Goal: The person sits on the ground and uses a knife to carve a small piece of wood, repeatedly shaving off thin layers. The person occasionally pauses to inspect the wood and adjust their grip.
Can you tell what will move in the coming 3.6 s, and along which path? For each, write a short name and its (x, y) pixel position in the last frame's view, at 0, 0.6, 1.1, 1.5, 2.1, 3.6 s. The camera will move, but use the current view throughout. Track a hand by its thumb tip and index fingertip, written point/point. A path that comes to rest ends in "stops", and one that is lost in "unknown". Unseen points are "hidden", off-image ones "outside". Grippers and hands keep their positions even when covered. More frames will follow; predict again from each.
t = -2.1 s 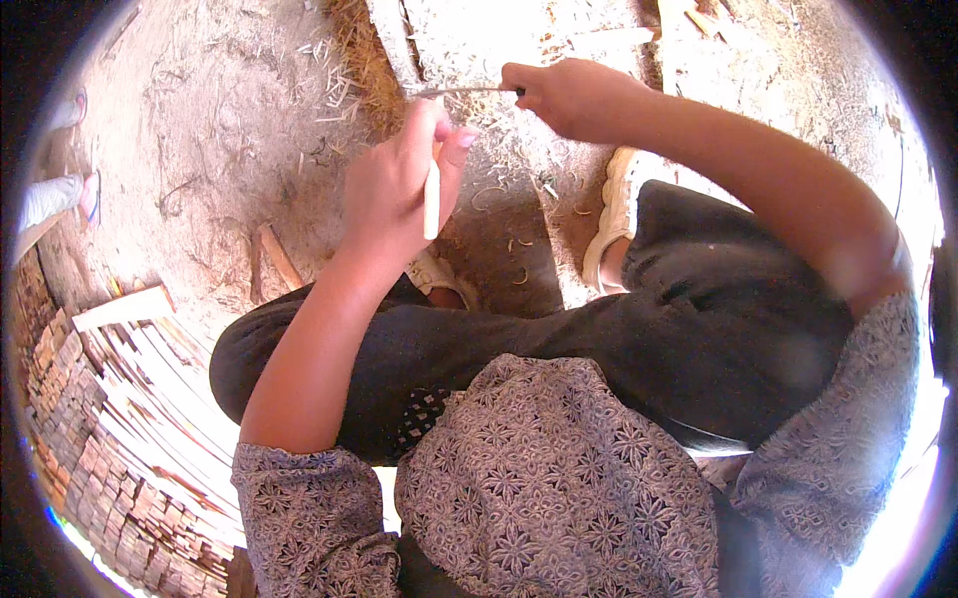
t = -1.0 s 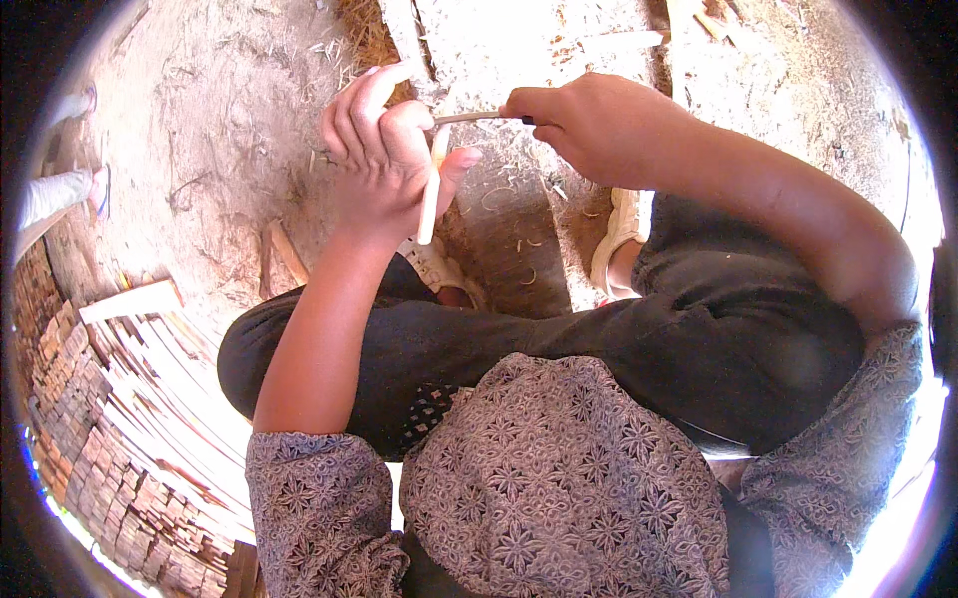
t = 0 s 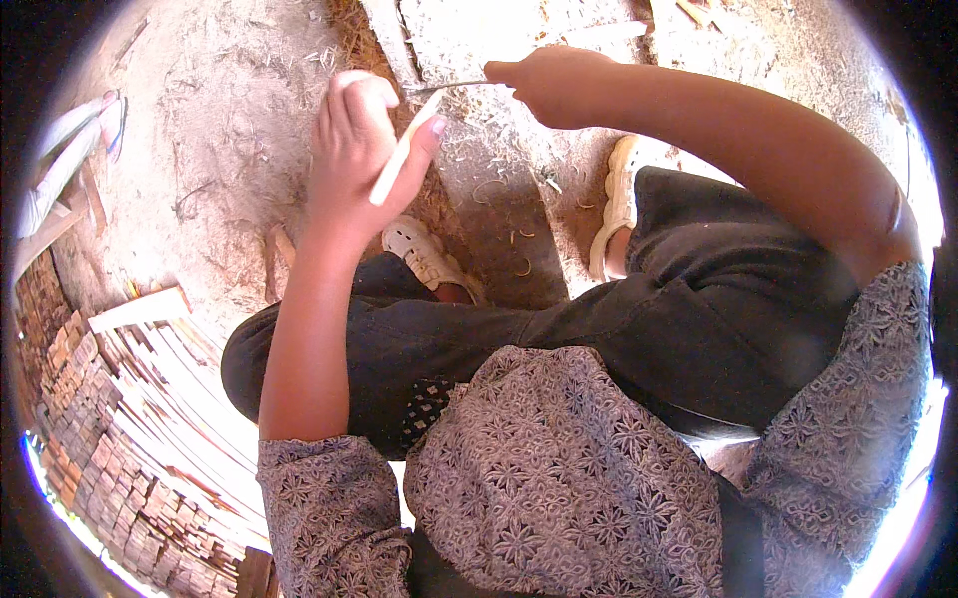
knife with curved blade: (473, 82) (493, 88) (506, 93) (502, 95) (518, 120) (500, 103)
thin pale wooden stick: (401, 149) (403, 156) (387, 141) (398, 142) (483, 188) (488, 145)
left hand: (434, 121)/(389, 96) (358, 191)/(352, 191) (289, 174)/(328, 153) (348, 183)/(349, 168) (498, 271)/(493, 260) (559, 239)/(564, 212)
right hand: (522, 93)/(500, 75) (526, 99)/(511, 84) (552, 103)/(524, 90) (544, 104)/(520, 92) (565, 130)/(544, 119) (534, 110)/(527, 98)

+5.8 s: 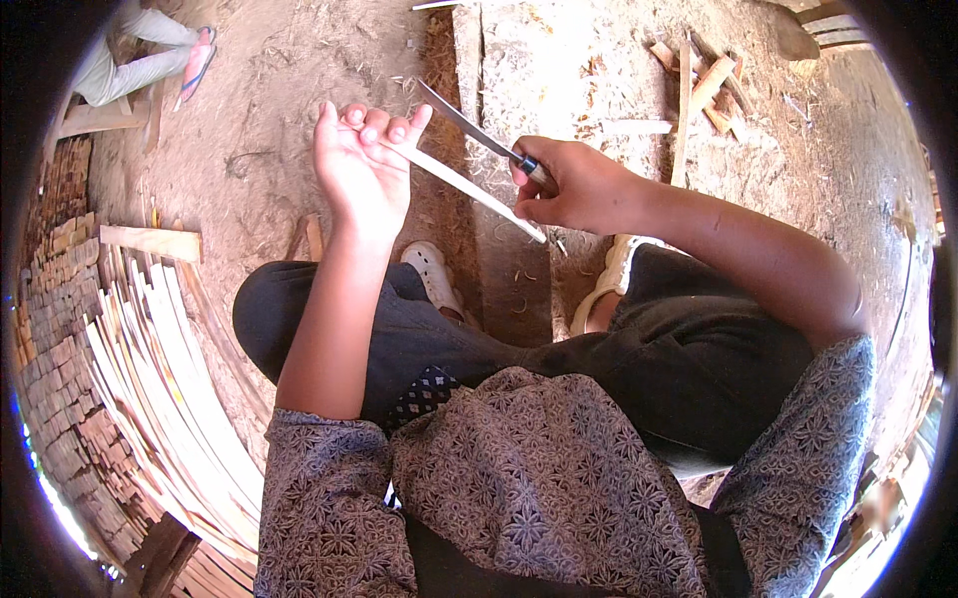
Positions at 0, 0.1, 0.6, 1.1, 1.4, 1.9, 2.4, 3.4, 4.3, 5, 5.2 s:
knife with curved blade: (494, 145) (505, 136) (485, 158) (478, 183) (462, 254) (507, 152) (505, 160) (504, 162) (481, 146) (528, 141) (518, 134)
thin pale wooden stick: (457, 181) (447, 176) (432, 173) (446, 181) (453, 206) (444, 169) (450, 166) (450, 166) (419, 145) (510, 165) (518, 187)
left hand: (326, 103)/(352, 124) (305, 106)/(333, 124) (294, 103)/(320, 121) (327, 96)/(352, 114) (389, 106)/(406, 119) (382, 114)/(371, 100) (401, 114)/(374, 94) (404, 107)/(382, 89) (383, 99)/(351, 85) (535, 225)/(516, 191) (530, 210)/(508, 184)
right hand: (521, 206)/(528, 185) (528, 195)/(538, 180) (520, 223)/(524, 199) (524, 237)/(524, 211) (525, 300)/(512, 271) (530, 228)/(541, 196) (535, 227)/(540, 203) (527, 230)/(533, 209) (494, 223)/(506, 193) (526, 189)/(536, 179) (517, 186)/(531, 180)

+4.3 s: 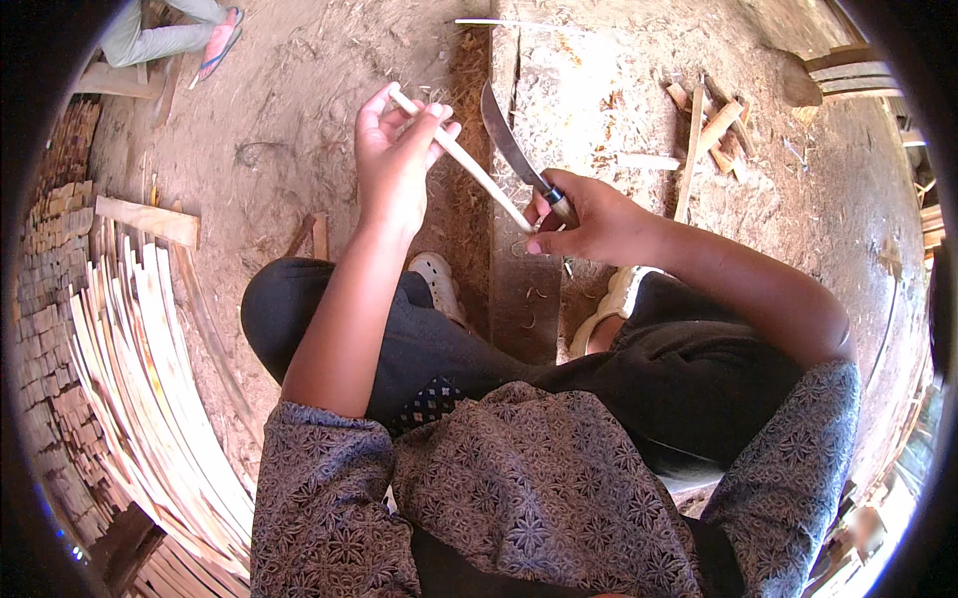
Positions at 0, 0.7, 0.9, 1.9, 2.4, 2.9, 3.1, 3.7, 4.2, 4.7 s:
knife with curved blade: (525, 170) (562, 171) (555, 163) (566, 199) (562, 196) (564, 198) (567, 195) (543, 197) (538, 201) (560, 193)
thin pale wooden stick: (465, 160) (545, 192) (551, 213) (538, 204) (517, 209) (509, 213) (511, 209) (527, 205) (516, 193) (538, 207)
left hand: (435, 109)/(399, 89) (564, 251)/(551, 216) (562, 236)/(544, 210) (533, 224)/(528, 213) (515, 226)/(492, 225) (500, 234)/(483, 240) (505, 231)/(484, 241) (527, 225)/(505, 235) (513, 211)/(488, 222) (540, 227)/(518, 230)
right hand: (530, 245)/(543, 217) (557, 216)/(564, 208) (550, 213)/(561, 208) (588, 213)/(586, 208) (576, 224)/(567, 198) (584, 214)/(567, 196) (586, 215)/(568, 192) (607, 249)/(568, 205) (607, 257)/(570, 217) (602, 233)/(577, 190)

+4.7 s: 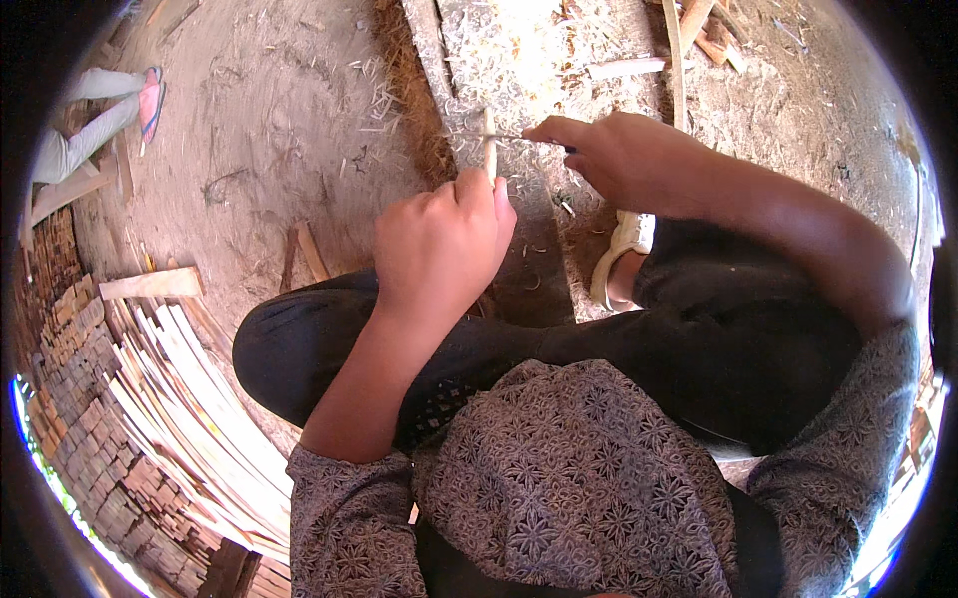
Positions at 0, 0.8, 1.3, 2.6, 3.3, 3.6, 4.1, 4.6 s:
knife with curved blade: (519, 138) (521, 162) (535, 123) (524, 116) (530, 109) (538, 127) (463, 131) (568, 120)
thin pale wooden stick: (491, 167) (487, 163) (509, 165) (495, 162) (489, 164) (498, 165) (451, 140) (432, 127)
left hand: (500, 191)/(475, 203) (497, 185)/(473, 201) (517, 186)/(490, 200) (498, 179)/(478, 194) (488, 194)/(467, 205) (490, 197)/(470, 204) (442, 161)/(426, 173) (412, 148)/(400, 163)
right hand: (584, 171)/(540, 128) (599, 194)/(551, 153) (576, 146)/(541, 121) (556, 130)/(534, 112) (556, 127)/(541, 105) (558, 142)/(547, 119) (548, 175)/(511, 140) (598, 143)/(575, 120)

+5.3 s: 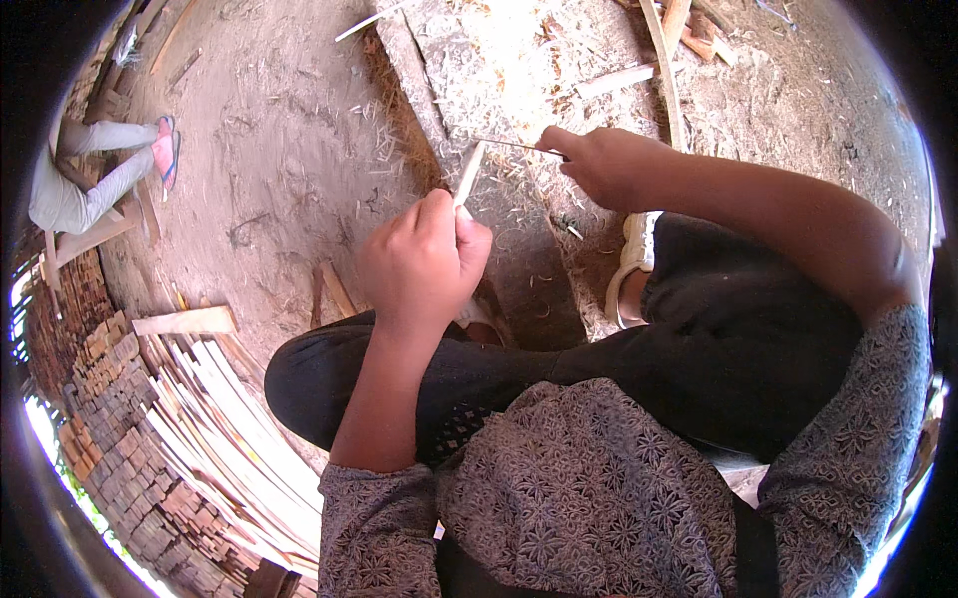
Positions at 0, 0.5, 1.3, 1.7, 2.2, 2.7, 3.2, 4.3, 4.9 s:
knife with curved blade: (531, 148) (537, 148) (488, 158) (477, 170) (493, 153) (483, 154) (535, 146) (528, 176) (526, 140)
thin pale wooden stick: (463, 191) (459, 188) (460, 192) (457, 191) (458, 189) (450, 182) (466, 187) (493, 199) (502, 185)
left hand: (463, 216)/(447, 225) (454, 215)/(439, 222) (455, 214)/(440, 223) (451, 215)/(437, 222) (455, 215)/(438, 225) (452, 201)/(436, 212) (466, 204)/(451, 211) (502, 226)/(478, 238) (524, 219)/(500, 231)
right hand: (570, 175)/(547, 149) (570, 174)/(552, 151) (536, 184)/(516, 161) (532, 195)/(511, 169) (538, 182)/(517, 160) (539, 186)/(515, 158) (566, 163)/(551, 143) (574, 190)/(555, 172) (556, 157)/(547, 141)

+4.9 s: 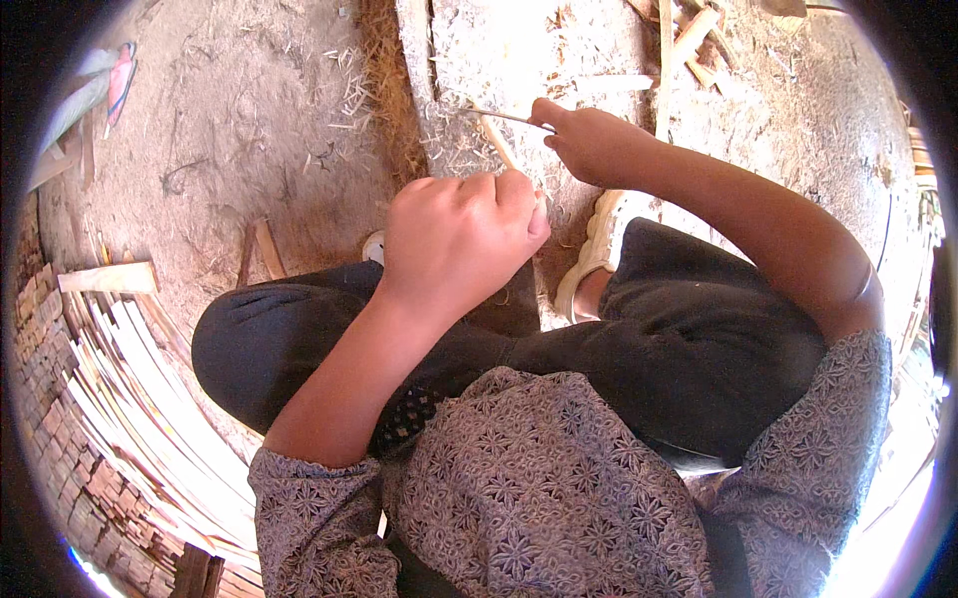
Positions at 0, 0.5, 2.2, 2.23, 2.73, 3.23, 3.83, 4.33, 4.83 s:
knife with curved blade: (521, 120) (529, 163) (513, 114) (513, 115) (523, 140) (538, 133) (534, 129) (530, 127) (540, 153)
thin pale wooden stick: (510, 161) (499, 180) (506, 162) (507, 161) (505, 163) (493, 162) (504, 169) (510, 164) (495, 172)
left hand: (525, 202)/(499, 211) (507, 227)/(482, 235) (509, 205)/(491, 216) (507, 203)/(489, 215) (515, 204)/(485, 214) (499, 185)/(471, 200) (510, 198)/(482, 207) (519, 202)/(494, 211) (501, 194)/(472, 207)
right hand: (550, 143)/(543, 125) (571, 193)/(564, 170) (540, 135)/(533, 117) (541, 135)/(534, 118) (551, 167)/(543, 143) (582, 163)/(559, 136) (585, 160)/(557, 133) (577, 156)/(551, 128) (589, 182)/(561, 150)

